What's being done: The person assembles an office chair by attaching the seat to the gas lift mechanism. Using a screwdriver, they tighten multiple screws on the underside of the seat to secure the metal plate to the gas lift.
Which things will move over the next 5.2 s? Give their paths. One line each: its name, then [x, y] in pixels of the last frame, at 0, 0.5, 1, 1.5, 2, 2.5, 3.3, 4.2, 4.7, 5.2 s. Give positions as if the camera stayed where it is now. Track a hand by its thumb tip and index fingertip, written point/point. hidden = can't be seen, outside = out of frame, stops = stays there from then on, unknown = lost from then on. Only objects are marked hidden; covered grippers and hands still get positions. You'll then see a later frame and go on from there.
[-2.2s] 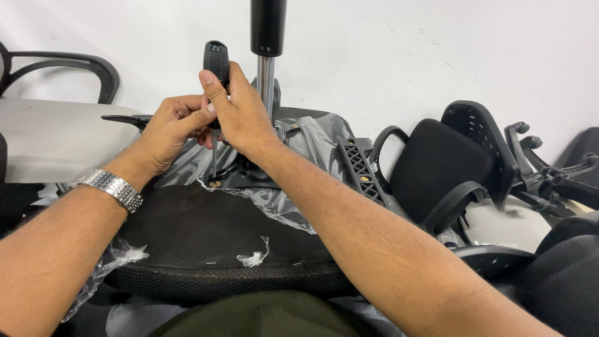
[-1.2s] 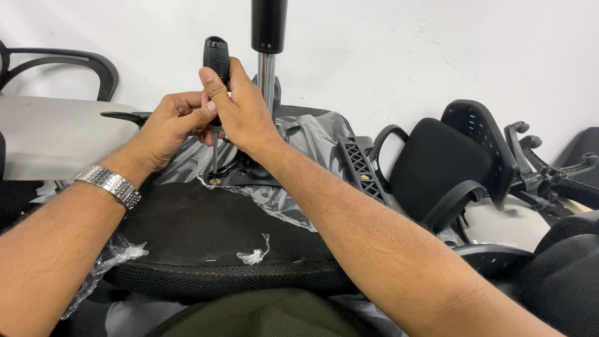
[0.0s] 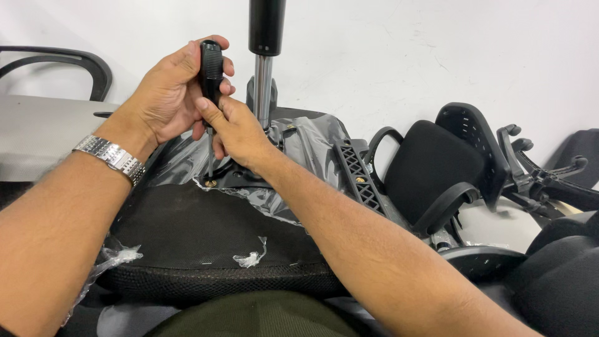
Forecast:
left hand: [191, 41]/[225, 45] [196, 26]/[225, 56] [180, 19]/[209, 57] [204, 28]/[203, 55] [191, 15]/[223, 46] [183, 35]/[220, 44] [180, 43]/[210, 39] [181, 47]/[210, 46] [182, 49]/[205, 44] [177, 46]/[206, 47]
right hand: [201, 97]/[199, 122] [199, 98]/[195, 126] [201, 106]/[199, 134] [202, 103]/[194, 134] [204, 111]/[199, 127] [199, 117]/[209, 118] [202, 112]/[193, 115] [198, 114]/[202, 112] [193, 116]/[205, 116] [198, 113]/[200, 117]

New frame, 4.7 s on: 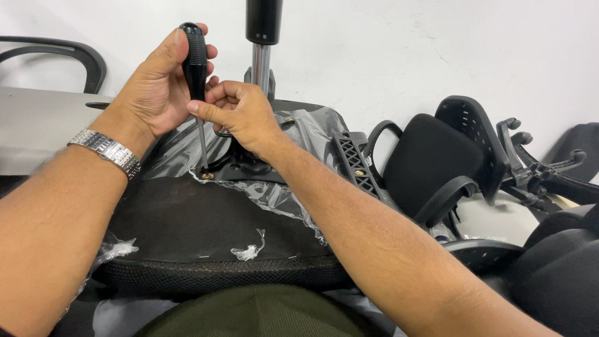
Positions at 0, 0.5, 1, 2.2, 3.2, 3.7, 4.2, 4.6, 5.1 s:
left hand: [179, 38]/[202, 33] [174, 34]/[203, 37] [173, 35]/[206, 40] [176, 38]/[207, 41] [183, 38]/[213, 39] [173, 35]/[211, 40] [182, 41]/[209, 40] [179, 44]/[203, 44] [172, 34]/[209, 44]

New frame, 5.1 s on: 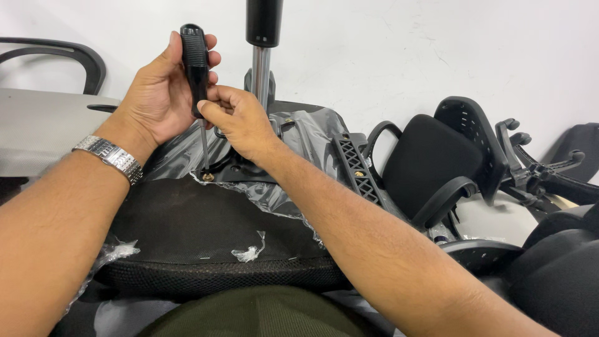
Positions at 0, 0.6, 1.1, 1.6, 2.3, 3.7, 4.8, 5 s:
left hand: [171, 34]/[209, 44] [178, 44]/[209, 41] [178, 40]/[211, 42] [188, 46]/[193, 45] [189, 43]/[199, 48] [174, 39]/[210, 46] [190, 46]/[198, 47] [180, 43]/[209, 44]

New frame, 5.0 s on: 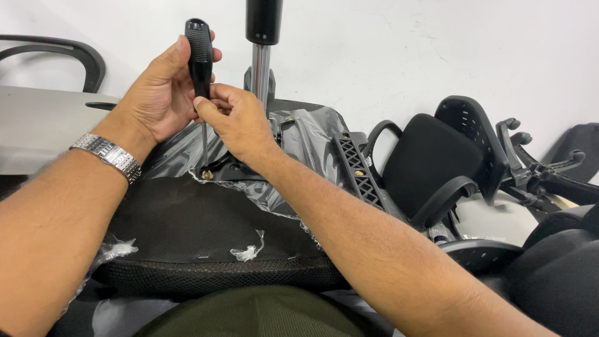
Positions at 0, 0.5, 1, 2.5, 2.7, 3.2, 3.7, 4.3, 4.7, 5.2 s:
left hand: [179, 40]/[209, 42] [186, 42]/[202, 47] [188, 45]/[207, 45] [164, 38]/[207, 47] [178, 43]/[213, 50] [178, 43]/[215, 52] [183, 46]/[219, 65] [188, 49]/[216, 63] [184, 42]/[217, 50] [193, 57]/[216, 61]
right hand: [196, 100]/[193, 99] [189, 101]/[198, 101] [193, 104]/[203, 106] [195, 103]/[198, 105] [202, 104]/[195, 109] [202, 106]/[199, 112] [199, 101]/[201, 102] [197, 100]/[203, 104] [197, 100]/[202, 103] [193, 100]/[197, 106]

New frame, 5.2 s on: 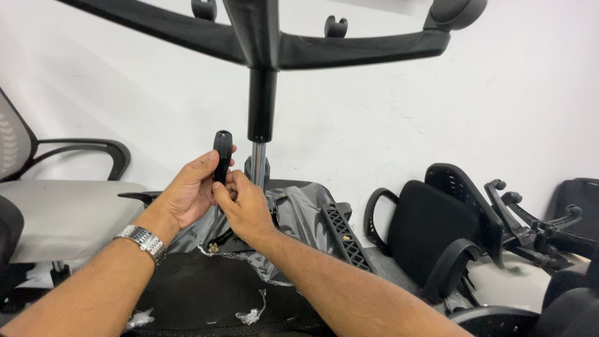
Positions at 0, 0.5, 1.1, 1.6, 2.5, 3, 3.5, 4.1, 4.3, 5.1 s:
left hand: [217, 151]/[234, 151] [215, 146]/[228, 152] [216, 143]/[233, 153] [204, 144]/[228, 146] [206, 138]/[227, 143] [201, 141]/[225, 153] [205, 140]/[223, 149] [206, 138]/[225, 146] [213, 141]/[221, 145] [215, 139]/[230, 150]

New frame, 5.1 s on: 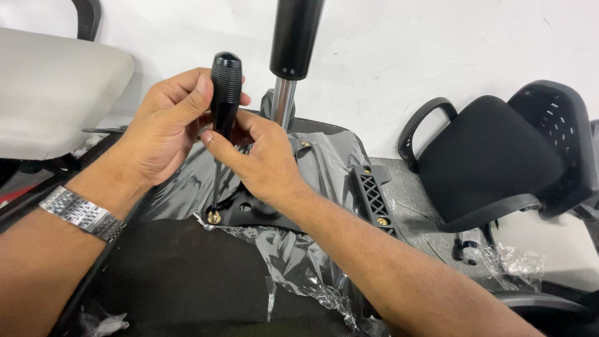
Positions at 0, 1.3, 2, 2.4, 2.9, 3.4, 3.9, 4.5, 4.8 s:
left hand: [208, 78]/[235, 93] [221, 94]/[229, 94] [227, 105]/[237, 101] [223, 104]/[229, 95] [224, 102]/[235, 89] [215, 101]/[227, 88] [226, 106]/[228, 88] [218, 97]/[229, 80] [215, 98]/[229, 89]
right hand: [205, 138]/[213, 140] [208, 154]/[224, 143] [212, 148]/[234, 152] [212, 149]/[223, 146] [214, 143]/[224, 139] [209, 142]/[211, 136] [204, 145]/[203, 135] [209, 146]/[217, 147] [200, 132]/[202, 133]

